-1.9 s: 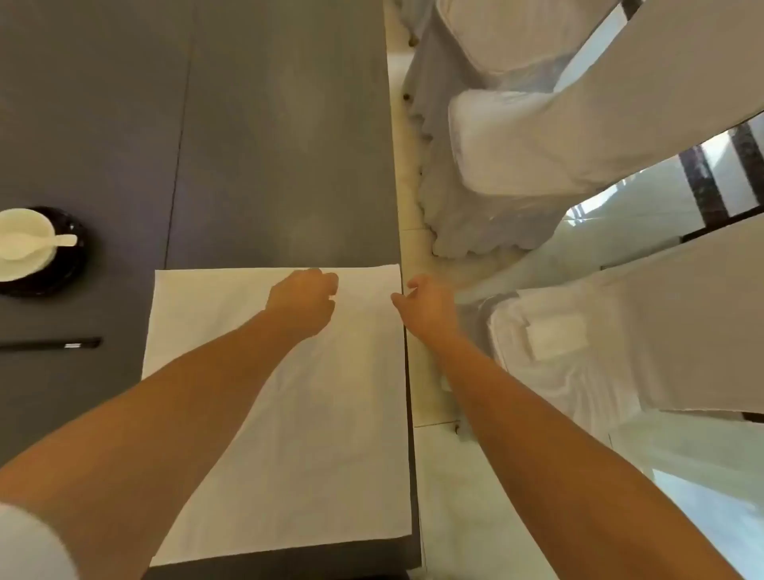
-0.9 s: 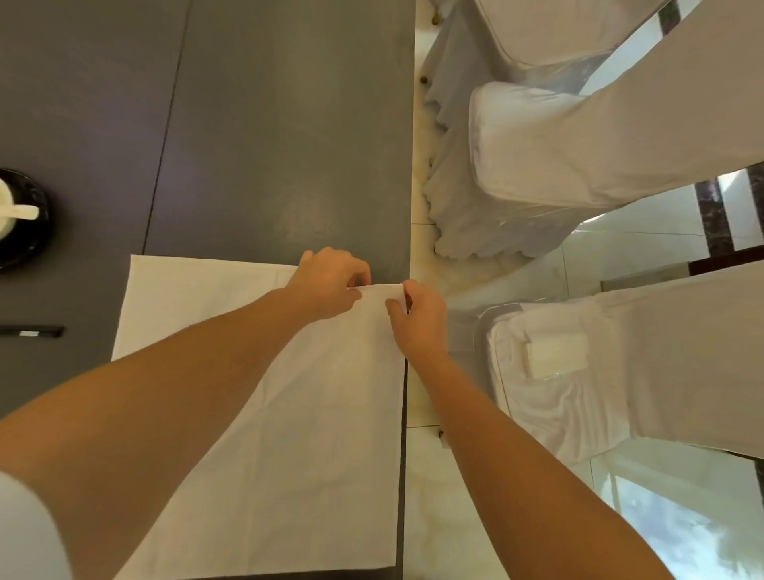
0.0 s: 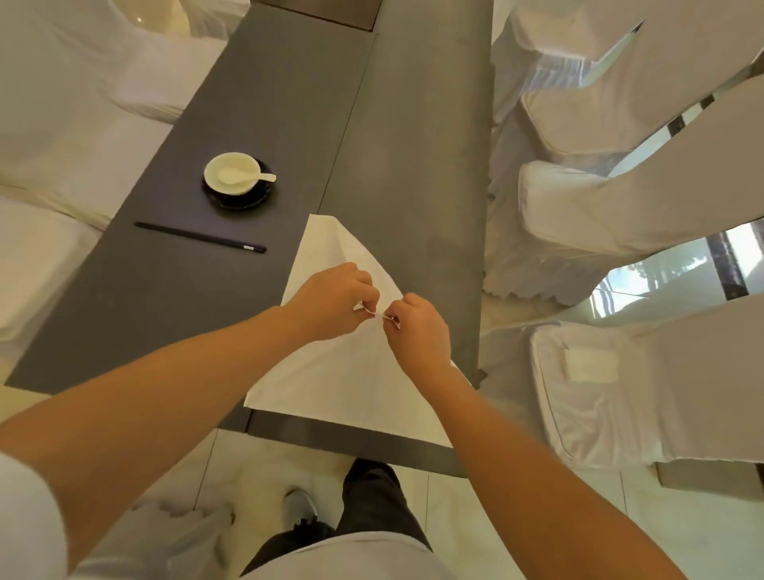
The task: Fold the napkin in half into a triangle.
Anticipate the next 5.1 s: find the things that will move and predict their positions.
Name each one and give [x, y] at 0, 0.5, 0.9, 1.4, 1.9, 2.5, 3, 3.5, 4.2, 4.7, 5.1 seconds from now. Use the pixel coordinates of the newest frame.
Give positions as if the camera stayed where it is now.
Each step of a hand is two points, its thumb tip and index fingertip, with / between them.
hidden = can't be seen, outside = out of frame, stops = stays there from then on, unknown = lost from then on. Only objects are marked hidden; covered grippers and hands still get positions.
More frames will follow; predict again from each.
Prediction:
white cloth napkin: [346, 349] [343, 339] [332, 345] [317, 350] [327, 352] [335, 348] [338, 355] [334, 354] [335, 354] [336, 357] [330, 365]
left hand: [374, 310]/[371, 310] [316, 352]/[316, 348] [284, 379]/[285, 375] [235, 394]/[234, 393] [253, 400]/[248, 400] [253, 400]/[248, 406] [252, 401]/[247, 406] [255, 409]/[257, 399] [256, 406]/[254, 403] [259, 413]/[263, 397] [286, 443]/[279, 401]
right hand: [386, 311]/[386, 312] [401, 354]/[396, 355] [394, 386]/[389, 385] [399, 422]/[392, 410] [453, 441]/[452, 437] [457, 450]/[459, 451] [470, 463]/[468, 463] [455, 453]/[453, 451] [452, 465]/[454, 457] [447, 474]/[449, 468] [426, 441]/[437, 427]

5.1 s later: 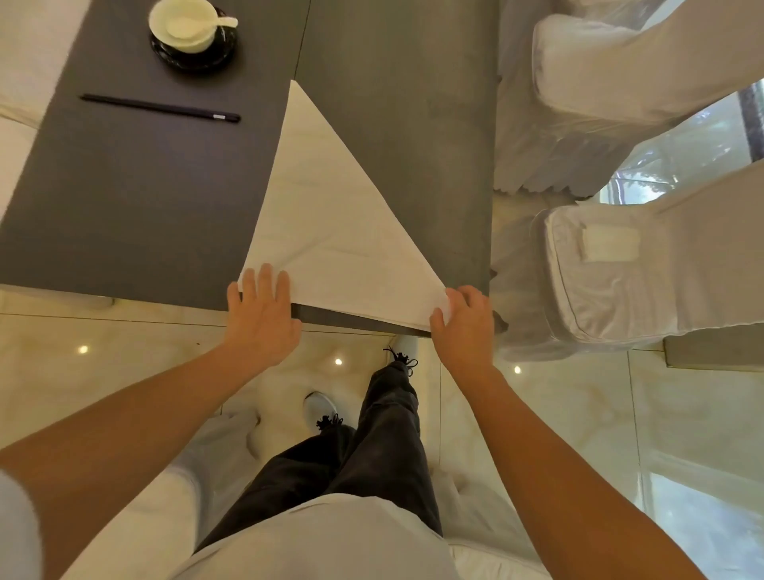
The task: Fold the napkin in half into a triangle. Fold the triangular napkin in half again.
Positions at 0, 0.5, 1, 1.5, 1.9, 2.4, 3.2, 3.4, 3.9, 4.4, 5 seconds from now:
white cloth napkin: [328, 237] [344, 238] [338, 210] [348, 236] [338, 220] [342, 219] [328, 184] [309, 172] [309, 180] [290, 138] [347, 211]
left hand: [290, 320]/[277, 279] [414, 315]/[432, 287] [440, 264]/[449, 233] [361, 193]/[361, 162] [309, 127]/[273, 110] [313, 116]/[286, 100] [368, 243]/[357, 222] [338, 240]/[340, 243] [320, 308]/[314, 309] [294, 271]/[297, 264] [258, 266]/[268, 259]
right hand: [439, 305]/[450, 293] [407, 327]/[437, 297] [438, 260]/[456, 239] [428, 283]/[456, 256] [424, 281]/[453, 260] [441, 277]/[454, 252] [446, 184]/[419, 170] [383, 103]/[374, 98] [283, 76]/[289, 88] outside [416, 244]/[413, 247]

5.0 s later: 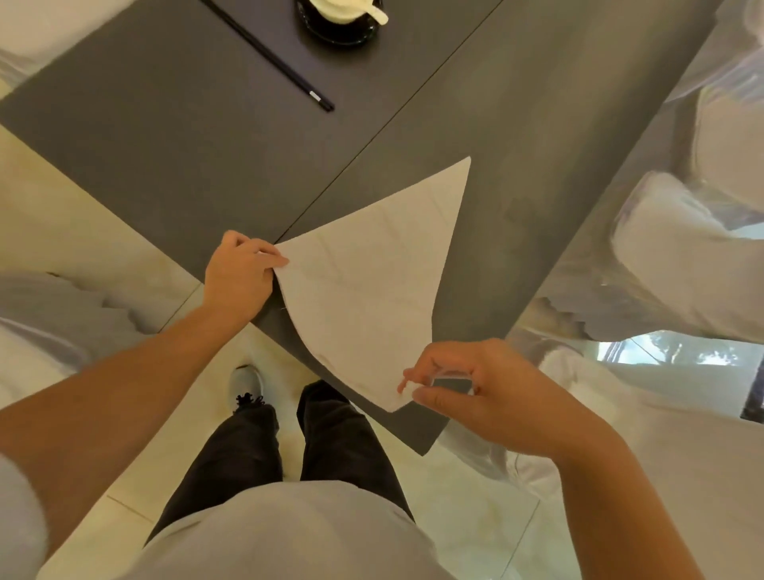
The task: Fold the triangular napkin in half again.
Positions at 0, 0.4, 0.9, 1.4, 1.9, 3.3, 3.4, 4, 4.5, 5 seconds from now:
white cloth napkin: [372, 281] [384, 262] [414, 245] [400, 228] [386, 232] [382, 221] [380, 223] stops
left hand: [263, 264]/[276, 260] [261, 263]/[273, 244] [273, 259]/[253, 245] [267, 251]/[272, 252] [266, 255]/[268, 253] [265, 250]/[264, 256] [266, 251]/[264, 256] [276, 296]/[286, 264] [298, 316]/[295, 266] [299, 326]/[288, 264]
right hand: [410, 388]/[405, 387] [475, 264]/[469, 265] [538, 202]/[532, 207] [494, 161]/[495, 161] [464, 162]/[463, 163] [414, 241]/[442, 216] [376, 270]/[401, 235] [292, 318]/[306, 269] [298, 312]/[306, 266] [302, 323]/[306, 268]

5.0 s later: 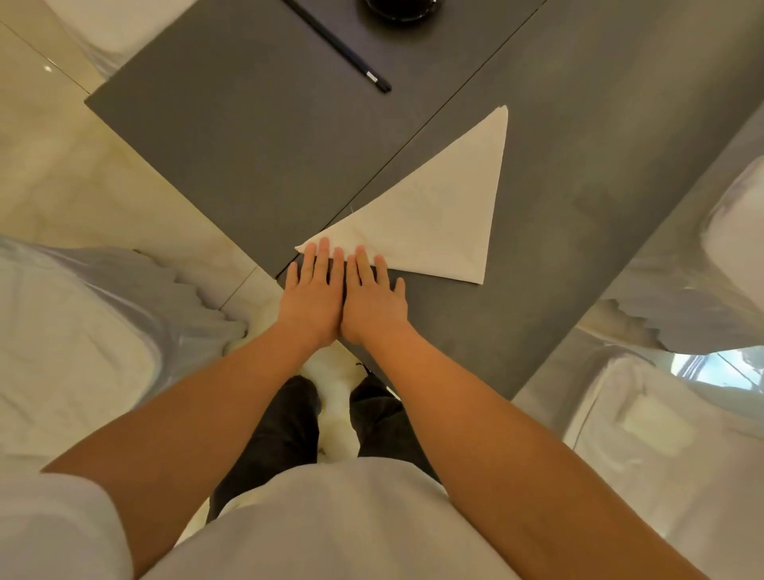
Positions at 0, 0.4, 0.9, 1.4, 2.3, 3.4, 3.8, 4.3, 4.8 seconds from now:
white cloth napkin: [430, 213] [432, 213] [432, 212] [432, 213] [442, 232] [414, 289] stops
left hand: [343, 310]/[336, 247] [341, 318]/[338, 247] [360, 298]/[340, 246] [361, 298]/[340, 246] [360, 286]/[345, 242] [360, 343]/[356, 303] [366, 349]/[359, 304] [366, 351]/[360, 303] [382, 351]/[371, 312]
right hand: [346, 307]/[353, 253] [349, 310]/[357, 253] [408, 321]/[418, 268] [459, 328]/[479, 276] [459, 353]/[474, 307] [369, 404]/[369, 347] [372, 405]/[373, 353] [441, 389]/[468, 344] [500, 362]/[533, 329]

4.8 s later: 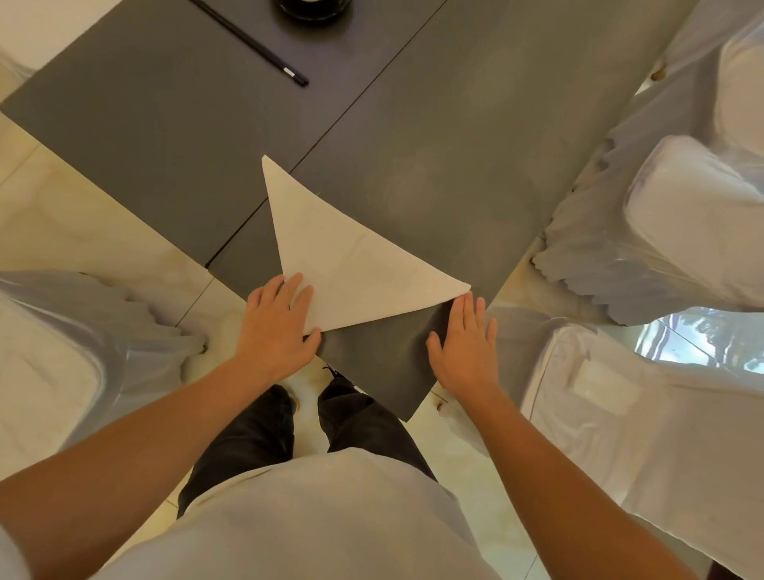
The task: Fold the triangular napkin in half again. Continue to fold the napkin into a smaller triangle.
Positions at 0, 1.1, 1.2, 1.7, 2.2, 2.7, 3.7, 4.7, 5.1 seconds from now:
white cloth napkin: [340, 261] [338, 259] [341, 262] [343, 266] [335, 261] [304, 234] [309, 235] stops
left hand: [317, 328]/[305, 293] [397, 302]/[403, 268] [401, 296]/[413, 264] [325, 228]/[301, 189] [316, 343]/[321, 309] [316, 342]/[307, 321] [294, 312]/[292, 317] [293, 320]/[288, 322] [302, 342]/[302, 312]
right hand: [432, 328]/[460, 293] [406, 292]/[427, 265] [412, 293]/[430, 265] [419, 298]/[437, 269] [414, 278]/[413, 264] [319, 166]/[348, 178] [263, 162]/[276, 160] [358, 290]/[349, 251] [357, 277]/[349, 243]

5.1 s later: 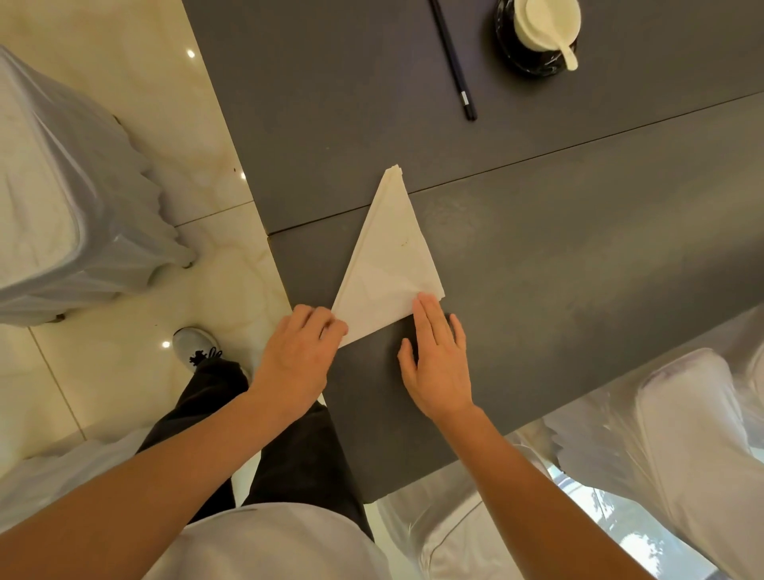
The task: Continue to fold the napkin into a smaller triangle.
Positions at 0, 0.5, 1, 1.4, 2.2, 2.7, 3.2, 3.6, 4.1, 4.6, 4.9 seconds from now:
white cloth napkin: [389, 270] [388, 268] [391, 261] [396, 216] [407, 263] [389, 266] [387, 266] [388, 264] [396, 245] [404, 234] [405, 233]
left hand: [315, 367]/[335, 338] [329, 357]/[345, 308] [406, 324]/[411, 283] [427, 285]/[437, 246] [404, 277]/[403, 223] [337, 378]/[340, 322] [322, 328]/[338, 317] [320, 322]/[342, 310] [360, 258]/[375, 249] [386, 222]/[383, 244] [388, 219]/[382, 244]
right hand: [408, 337]/[419, 299] [389, 335]/[421, 293] [387, 335]/[420, 293] [383, 335]/[419, 293] [383, 336]/[420, 292] [385, 336]/[421, 292] [405, 320]/[417, 286] [417, 307]/[419, 296] [429, 287]/[426, 288] [427, 257]/[426, 276] [433, 255]/[429, 274]

